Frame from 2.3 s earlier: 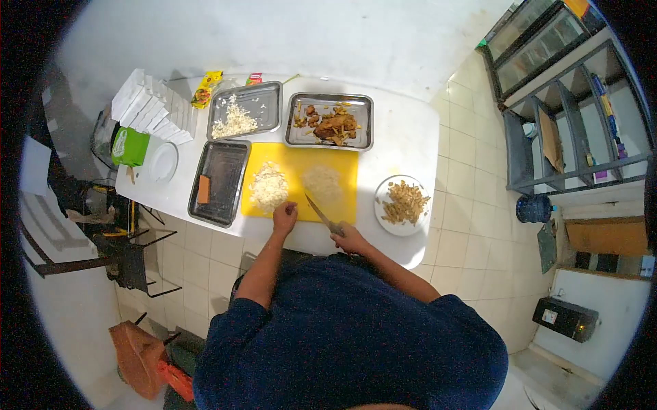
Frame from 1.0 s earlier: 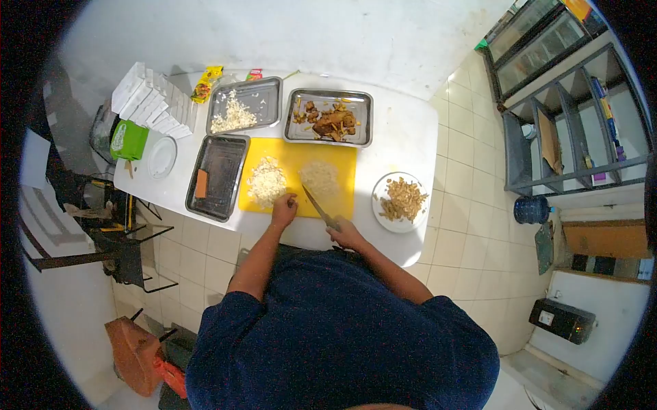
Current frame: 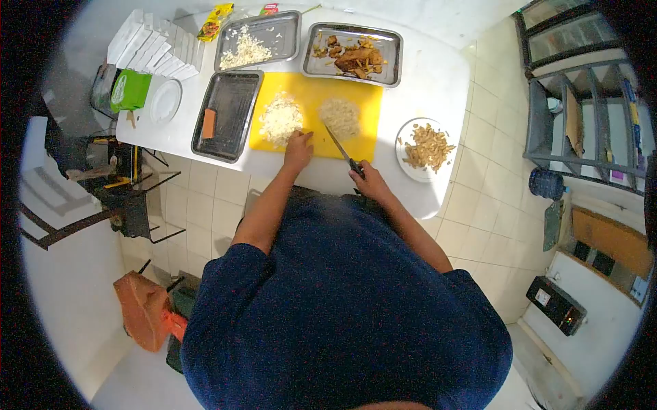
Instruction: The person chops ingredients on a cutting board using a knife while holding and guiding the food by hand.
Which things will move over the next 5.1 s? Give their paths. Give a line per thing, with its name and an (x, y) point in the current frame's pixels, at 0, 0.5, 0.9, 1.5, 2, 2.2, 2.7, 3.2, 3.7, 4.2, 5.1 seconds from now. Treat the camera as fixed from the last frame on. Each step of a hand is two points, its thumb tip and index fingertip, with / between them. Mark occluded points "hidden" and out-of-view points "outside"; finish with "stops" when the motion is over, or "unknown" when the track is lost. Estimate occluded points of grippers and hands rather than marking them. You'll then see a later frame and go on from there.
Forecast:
left hand: (311, 147)/(311, 135) (315, 145)/(317, 129) (313, 155)/(316, 138) (317, 157)/(317, 137) (324, 161)/(316, 135) (323, 162)/(317, 136) (322, 163)/(316, 135) (318, 161)/(314, 136) (319, 160)/(313, 135) (317, 163)/(313, 135) (313, 162)/(313, 135)
right hand: (351, 172)/(360, 172) (353, 161)/(363, 163) (353, 168)/(363, 168) (346, 176)/(350, 166) (348, 175)/(349, 165) (347, 175)/(348, 162) (345, 170)/(345, 157) (343, 163)/(342, 157) (351, 168)/(353, 161) stops

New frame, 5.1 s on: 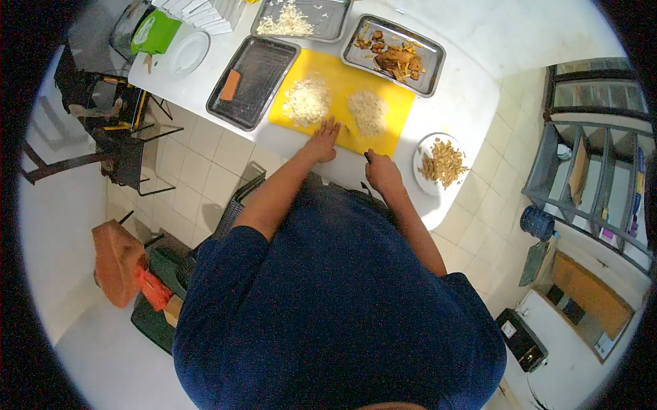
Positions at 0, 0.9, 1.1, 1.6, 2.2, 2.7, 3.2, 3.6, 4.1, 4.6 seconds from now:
black-handled kitchen knife: (361, 147) (360, 145) (358, 144) (358, 143) (364, 152) (372, 148) (370, 144) (361, 129) stops
left hand: (330, 149)/(337, 123) (328, 149)/(339, 123) (327, 149)/(339, 123) (332, 150)/(339, 123) (334, 145)/(335, 128) (342, 116)/(341, 111) (332, 143)/(333, 123) stops
right hand: (369, 163)/(370, 157) (368, 160)/(369, 154) (366, 158)/(367, 154) (366, 155)/(366, 153) (370, 166)/(373, 160) (379, 165)/(381, 158) (374, 163)/(375, 152) (366, 147)/(369, 140) (367, 150)/(369, 144) (367, 142)/(369, 143)

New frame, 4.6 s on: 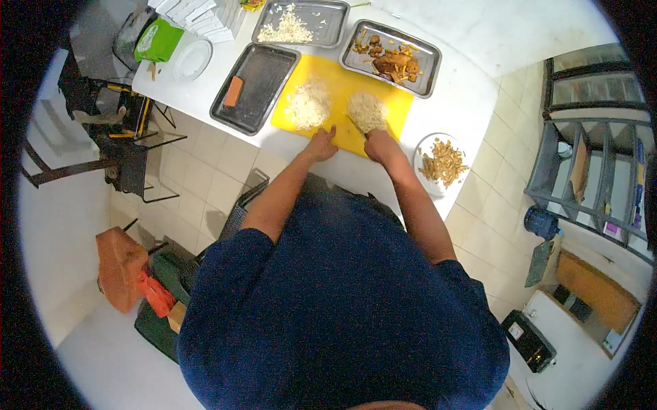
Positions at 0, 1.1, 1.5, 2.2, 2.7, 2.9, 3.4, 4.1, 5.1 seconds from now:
black-handled kitchen knife: (362, 132) (368, 139) (359, 130) (358, 124) (359, 136) (364, 139) (364, 149) (359, 144) (367, 153)
left hand: (336, 150)/(332, 125) (335, 148)/(333, 126) (336, 148)/(332, 126) (337, 148)/(334, 126) (336, 149)/(332, 125) (336, 152)/(332, 127) (320, 139)/(321, 132) (318, 121)/(319, 121) (326, 138)/(330, 124)
right hand: (367, 143)/(370, 144) (374, 151)/(375, 148) (361, 139)/(364, 137) (366, 133)/(367, 133) (365, 155)/(366, 150) (368, 151)/(372, 150) (367, 168)/(373, 165) (359, 161)/(368, 160) (370, 171)/(374, 167)

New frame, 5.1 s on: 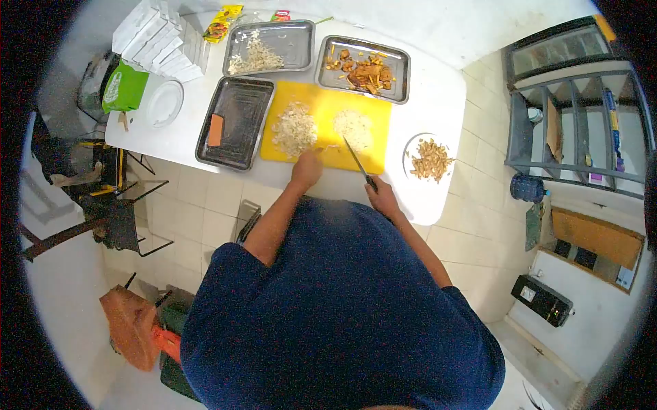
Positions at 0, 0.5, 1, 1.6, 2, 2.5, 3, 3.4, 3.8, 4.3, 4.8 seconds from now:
left hand: (319, 161)/(320, 147) (327, 167)/(335, 146) (333, 172)/(333, 147) (336, 172)/(332, 151) (342, 168)/(341, 160) (335, 170)/(336, 155) (331, 171)/(334, 145) (331, 171)/(333, 146) (335, 162)/(332, 148) (331, 165)/(333, 145) (330, 169)/(333, 145)
right hand: (368, 185)/(371, 180) (368, 183)/(370, 179) (367, 183)/(369, 177) (359, 177)/(359, 170) (362, 181)/(362, 172) (356, 176)/(358, 172) (359, 182)/(360, 175) stops

